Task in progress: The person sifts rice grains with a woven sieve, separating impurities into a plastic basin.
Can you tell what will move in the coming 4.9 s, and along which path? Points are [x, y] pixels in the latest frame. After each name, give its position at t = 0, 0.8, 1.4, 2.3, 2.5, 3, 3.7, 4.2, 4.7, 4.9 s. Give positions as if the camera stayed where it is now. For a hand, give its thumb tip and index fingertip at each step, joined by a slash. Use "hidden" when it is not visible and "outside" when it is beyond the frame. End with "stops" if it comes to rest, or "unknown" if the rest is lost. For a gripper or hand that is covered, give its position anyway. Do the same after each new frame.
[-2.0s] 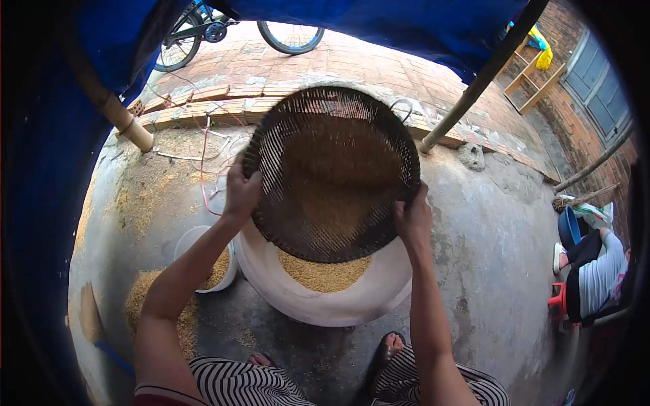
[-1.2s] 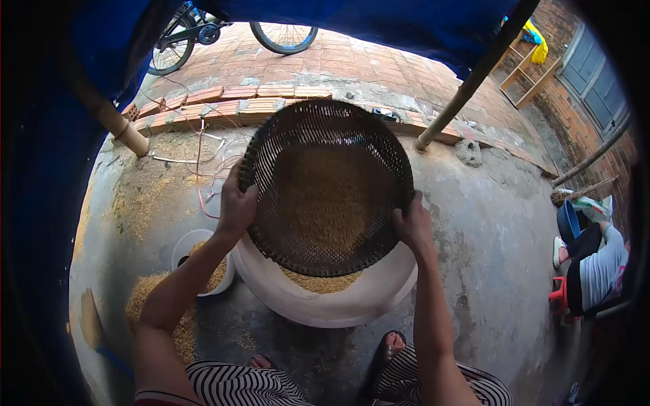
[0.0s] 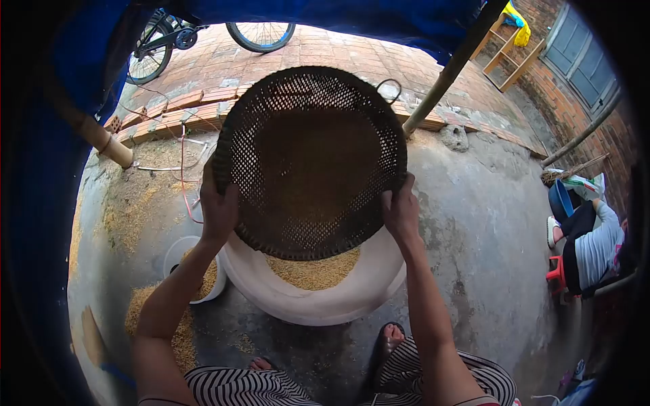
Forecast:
round woven bamboo sieve: [311, 163] [310, 185] [314, 184] [320, 152] [316, 159] [314, 159] [311, 180] [304, 168] [310, 159] [309, 185]
left hand: [233, 184]/[230, 160] [239, 183]/[240, 169] [246, 182]/[246, 173] [230, 161]/[229, 138] [237, 168]/[235, 148] [234, 171]/[230, 148] [240, 187]/[236, 167] [229, 175]/[233, 168] [222, 170]/[219, 144] [235, 180]/[237, 167]
right hand: [387, 193]/[401, 180] [389, 186]/[398, 175] [387, 182]/[395, 173] [404, 171]/[411, 162] [396, 168]/[407, 154] [393, 179]/[401, 166] [386, 187]/[394, 169] [379, 162]/[384, 155] [392, 191]/[403, 168] [381, 193]/[388, 178]

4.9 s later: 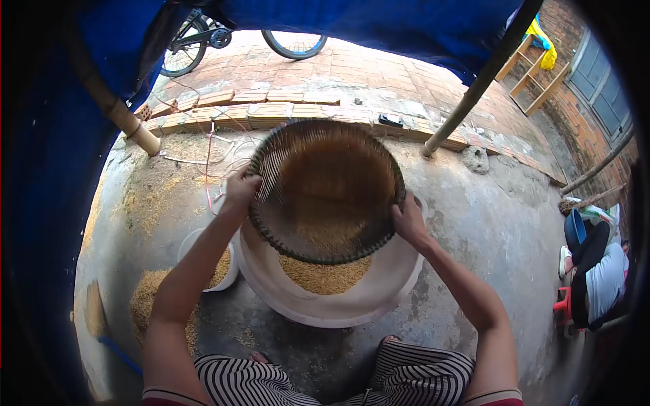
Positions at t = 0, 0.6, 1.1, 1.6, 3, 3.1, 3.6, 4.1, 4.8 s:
round woven bamboo sieve: [327, 192] [333, 187] [336, 171] [337, 186] [331, 195] [332, 209] [335, 200] [335, 181] [332, 200]
left hand: [258, 179]/[261, 167] [263, 176]/[266, 163] [259, 176]/[257, 154] [263, 185]/[263, 166] [264, 189]/[264, 173] [268, 200]/[269, 188] [269, 197]/[269, 183] [261, 189]/[257, 169] [265, 198]/[264, 182]
right hand: [395, 206]/[403, 193] [406, 204]/[414, 191] [410, 206]/[417, 190] [407, 213]/[414, 199] [400, 211]/[407, 196] [399, 218]/[404, 206] [402, 209]/[410, 196] [404, 207]/[414, 191] [398, 210]/[406, 197]

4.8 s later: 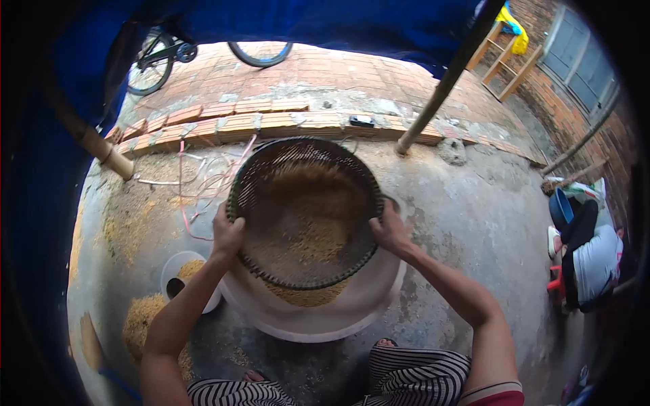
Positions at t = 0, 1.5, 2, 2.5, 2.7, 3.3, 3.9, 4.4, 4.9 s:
round woven bamboo sieve: [305, 213] [304, 184] [303, 211] [306, 228] [304, 192] [307, 192] [290, 226] [292, 208] [296, 233]
left hand: [237, 218]/[235, 202] [224, 212]/[217, 186] [231, 220]/[228, 201] [238, 228]/[238, 212] [227, 214]/[220, 189] [236, 205]/[235, 188] [232, 213]/[227, 192] [230, 211]/[226, 189] [238, 224]/[230, 198]
right hand: [375, 217]/[382, 201] [383, 210]/[392, 189] [379, 222]/[386, 204] [375, 229]/[381, 214] [379, 219]/[388, 200] [382, 199]/[387, 185] [361, 240]/[366, 233] [352, 233]/[355, 227] [351, 240]/[353, 237]

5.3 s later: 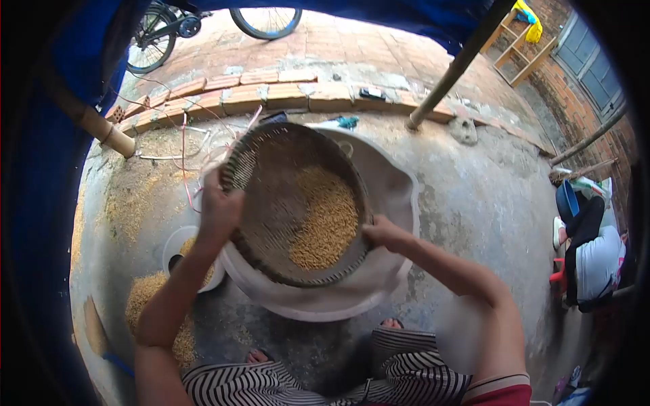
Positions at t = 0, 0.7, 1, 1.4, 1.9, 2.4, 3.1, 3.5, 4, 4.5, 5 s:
round woven bamboo sieve: [297, 205] [301, 209] [308, 203] [304, 198] [306, 174] [310, 164] [312, 188] [310, 156] [308, 166] [310, 183] [310, 200]
left hand: [238, 190]/[232, 166] [245, 202]/[236, 170] [244, 191]/[235, 165] [240, 195]/[235, 175] [232, 183]/[230, 165] [228, 178]/[220, 155] [241, 193]/[238, 178] [227, 187]/[216, 157] [232, 192]/[220, 162] [237, 196]/[232, 174] [243, 202]/[240, 186]
right hand: [361, 225]/[360, 222] [355, 227]/[355, 226] [359, 221]/[357, 221] [369, 212]/[374, 209] [387, 179]/[398, 175] [394, 185]/[403, 180] [387, 195]/[396, 189] [392, 190]/[399, 182] [389, 193]/[399, 183] [389, 198]/[397, 190] [383, 207]/[392, 200]

